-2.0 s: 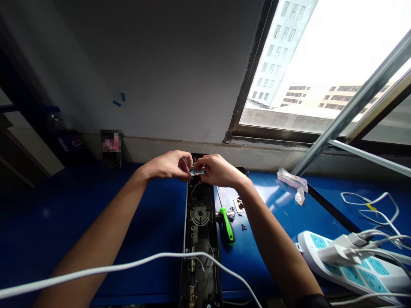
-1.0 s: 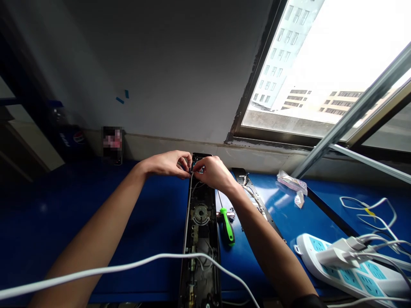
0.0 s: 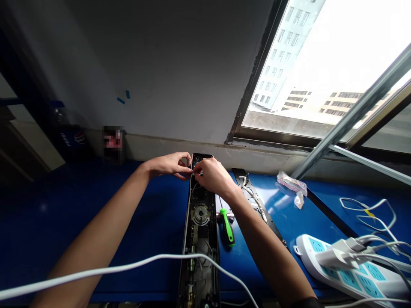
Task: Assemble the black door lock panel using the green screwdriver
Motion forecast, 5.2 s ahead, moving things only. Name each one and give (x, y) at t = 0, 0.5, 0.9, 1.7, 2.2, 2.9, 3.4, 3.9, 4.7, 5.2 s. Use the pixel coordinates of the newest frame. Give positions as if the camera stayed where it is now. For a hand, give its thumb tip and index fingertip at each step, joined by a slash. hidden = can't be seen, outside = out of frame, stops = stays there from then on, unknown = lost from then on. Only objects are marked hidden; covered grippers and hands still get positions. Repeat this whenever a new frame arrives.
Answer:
left hand: (197, 174)/(191, 166) (197, 174)/(190, 166) (194, 174)/(188, 165) (189, 175)/(182, 162) (190, 176)/(184, 162) (194, 180)/(189, 170) (191, 191)/(194, 182) (193, 220)/(197, 216) (187, 210)/(189, 207) (187, 210)/(190, 209)
right hand: (199, 175)/(193, 175) (198, 173)/(195, 177) (196, 174)/(194, 176) (191, 173)/(190, 176) (192, 173)/(190, 175) (196, 176)/(189, 170) (201, 216)/(189, 212) (202, 265)/(200, 261) (206, 249)/(205, 252) (205, 253)/(206, 257)

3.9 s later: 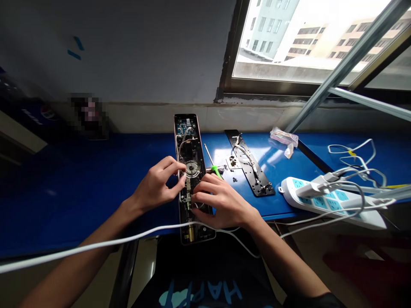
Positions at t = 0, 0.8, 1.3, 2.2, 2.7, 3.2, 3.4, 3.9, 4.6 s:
left hand: (184, 176)/(187, 172) (177, 169)/(179, 166) (177, 169)/(180, 167) (181, 180)/(184, 174) (181, 178)/(182, 175) (179, 179)/(179, 175) (180, 179)/(179, 175) (179, 179)/(181, 176) (195, 155)/(198, 155)
right hand: (194, 207)/(194, 205) (198, 196)/(197, 198) (197, 198)/(198, 201) (203, 206)/(202, 210) (205, 205)/(212, 212) (206, 205)/(212, 212) (208, 204)/(211, 212) (208, 183)/(204, 186) (209, 162)/(208, 156)

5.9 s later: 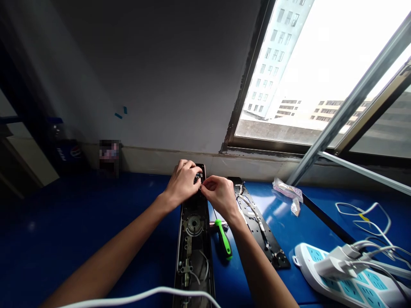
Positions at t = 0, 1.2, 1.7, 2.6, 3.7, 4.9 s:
left hand: (199, 178)/(203, 174) (198, 176)/(202, 172) (199, 176)/(202, 173) (198, 181)/(204, 180) (192, 191)/(193, 196) unknown
right hand: (203, 186)/(201, 188) (205, 185)/(202, 180) (205, 185)/(200, 177) (208, 196)/(204, 183) (210, 207)/(211, 197) (214, 269)/(223, 254)

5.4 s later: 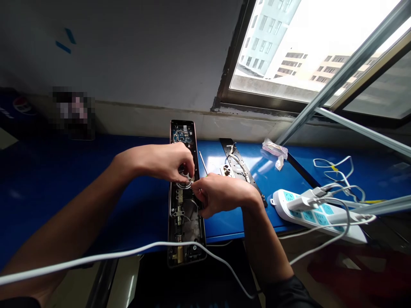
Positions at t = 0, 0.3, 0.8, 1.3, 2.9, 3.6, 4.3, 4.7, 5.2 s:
right hand: (205, 215)/(207, 204) (205, 215)/(203, 203) (198, 181)/(197, 179) (182, 146)/(176, 142) (185, 130)/(174, 136) (198, 137)/(181, 141) (183, 139)/(176, 139) (183, 141)/(175, 140) (177, 140)/(175, 137)

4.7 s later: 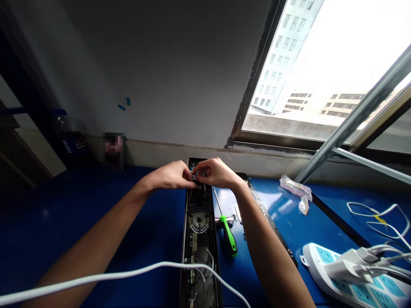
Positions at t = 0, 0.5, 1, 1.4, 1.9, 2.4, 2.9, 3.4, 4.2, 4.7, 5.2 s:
left hand: (196, 189)/(186, 189) (193, 185)/(182, 186) (195, 187)/(181, 187) (195, 186)/(181, 187) (195, 186)/(193, 170) (194, 184)/(199, 165) (190, 173)/(190, 160) (196, 187)/(196, 184) (194, 193)/(190, 189) stops
right hand: (200, 178)/(193, 177) (195, 177)/(193, 174) (196, 176)/(192, 175) (195, 174)/(192, 175) (196, 174)/(193, 174) (196, 172)/(194, 172) (198, 179)/(196, 172) (205, 176)/(201, 165) (197, 181)/(197, 174) stops

